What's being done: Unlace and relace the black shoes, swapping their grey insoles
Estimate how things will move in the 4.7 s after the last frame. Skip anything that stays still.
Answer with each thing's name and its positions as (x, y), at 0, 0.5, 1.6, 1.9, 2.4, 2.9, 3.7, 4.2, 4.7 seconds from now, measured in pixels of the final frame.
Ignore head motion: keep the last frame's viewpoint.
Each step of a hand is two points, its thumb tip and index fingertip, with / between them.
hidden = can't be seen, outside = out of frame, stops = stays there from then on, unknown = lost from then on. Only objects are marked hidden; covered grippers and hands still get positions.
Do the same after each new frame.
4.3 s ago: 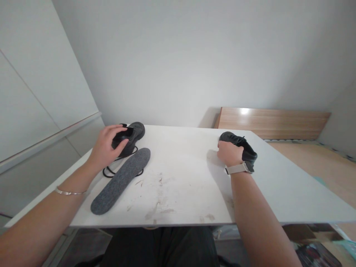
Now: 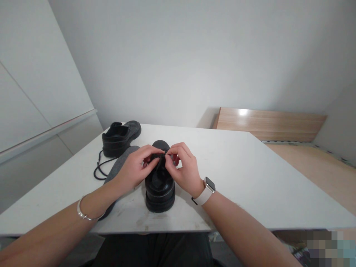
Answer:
left hand: (160, 158)/(163, 155) (159, 158)/(160, 158) (155, 154)/(154, 156) (159, 161)/(155, 160) (158, 154)/(158, 155) (159, 158)/(157, 159) (146, 149)/(150, 158) (158, 155)/(156, 155) (155, 153)/(154, 153)
right hand: (168, 156)/(167, 159) (165, 161)/(162, 156) (183, 143)/(180, 153) (167, 160)/(171, 159) (168, 156)/(169, 157) (173, 150)/(176, 148) (185, 142)/(178, 152) (170, 154)/(171, 155) (173, 150)/(176, 152)

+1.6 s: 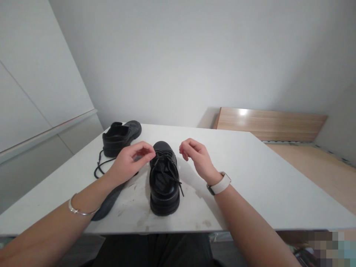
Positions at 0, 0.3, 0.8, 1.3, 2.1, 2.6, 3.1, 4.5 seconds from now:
left hand: (156, 154)/(154, 156) (160, 161)/(156, 160) (159, 154)/(158, 155) (160, 158)/(157, 159) (147, 148)/(151, 158) (158, 155)/(156, 155) stops
right hand: (184, 142)/(181, 152) (168, 160)/(172, 159) (169, 156)/(170, 157) (174, 149)/(177, 147) (186, 141)/(179, 151) (171, 154)/(171, 155) (174, 150)/(177, 152) (174, 150)/(172, 152)

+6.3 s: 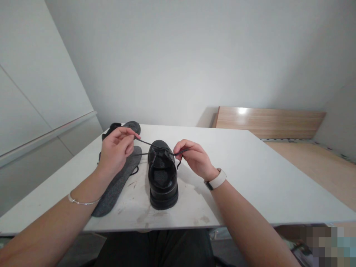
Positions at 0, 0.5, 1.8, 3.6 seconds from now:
black shoelace: (161, 150) (159, 150) (159, 149) (171, 121)
left hand: (137, 137)/(134, 134) (120, 148)/(126, 134) (156, 149)/(158, 150) unknown
right hand: (182, 154)/(178, 152) (172, 149)/(170, 148) (163, 149)/(162, 151) (213, 133)/(209, 138)

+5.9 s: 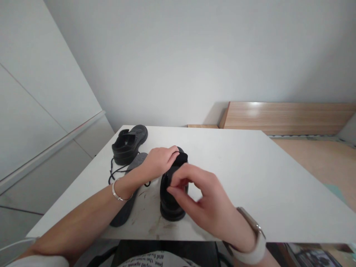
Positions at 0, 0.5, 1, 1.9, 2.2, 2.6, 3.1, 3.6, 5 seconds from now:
black shoe: (173, 184) (174, 183) (173, 184) (169, 183) (169, 183) (175, 183) (171, 175) (157, 128) (155, 137)
grey insole: hidden hidden hidden (170, 175) (140, 177) (139, 178) (138, 174) (137, 178) (132, 182)
left hand: (177, 154)/(177, 156) (177, 152)/(177, 155) (177, 152)/(177, 155) (156, 157)/(174, 182) (140, 171)/(145, 172) (136, 177)/(132, 170) (136, 186)/(131, 174) (144, 197)/(146, 177) (139, 197)/(136, 176)
right hand: (171, 190)/(169, 194) (169, 189)/(170, 193) (171, 184)/(171, 189) (166, 177)/(167, 184) (149, 231)/(149, 227) (161, 225)/(170, 208) (169, 194)/(175, 203) (149, 137)/(153, 139) unknown

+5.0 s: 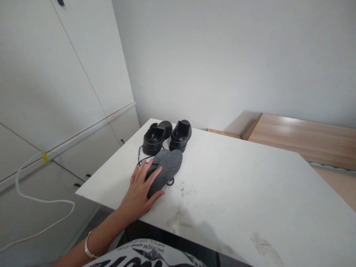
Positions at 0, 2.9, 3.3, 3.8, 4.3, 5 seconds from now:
black shoe: (181, 136) (181, 136) (183, 137) (187, 132) (211, 176) (214, 188)
grey insole: (159, 174) (162, 178) (159, 178) (206, 175) (253, 229) (268, 216)
left hand: (161, 188)/(161, 169) (176, 149)/(182, 142) (178, 147)/(182, 139) (186, 144)/(185, 145) (216, 207)/(208, 209) (218, 177)/(221, 174)

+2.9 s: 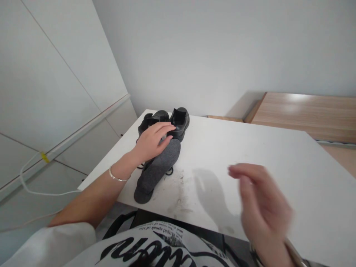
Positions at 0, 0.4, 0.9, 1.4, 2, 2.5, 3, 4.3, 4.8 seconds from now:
black shoe: (179, 125) (179, 124) (182, 119) (209, 162) (213, 174) stops
grey insole: (157, 168) (158, 168) (203, 161) (254, 210) (269, 198) (242, 206) (209, 185) (212, 189) hidden
left hand: (170, 138)/(176, 129) (175, 136)/(178, 127) (181, 132)/(181, 133) (215, 192)/(207, 195) (217, 163)/(220, 159) (203, 156)/(218, 144) (202, 155)/(217, 144) (200, 158)/(218, 145) (200, 158)/(218, 146)

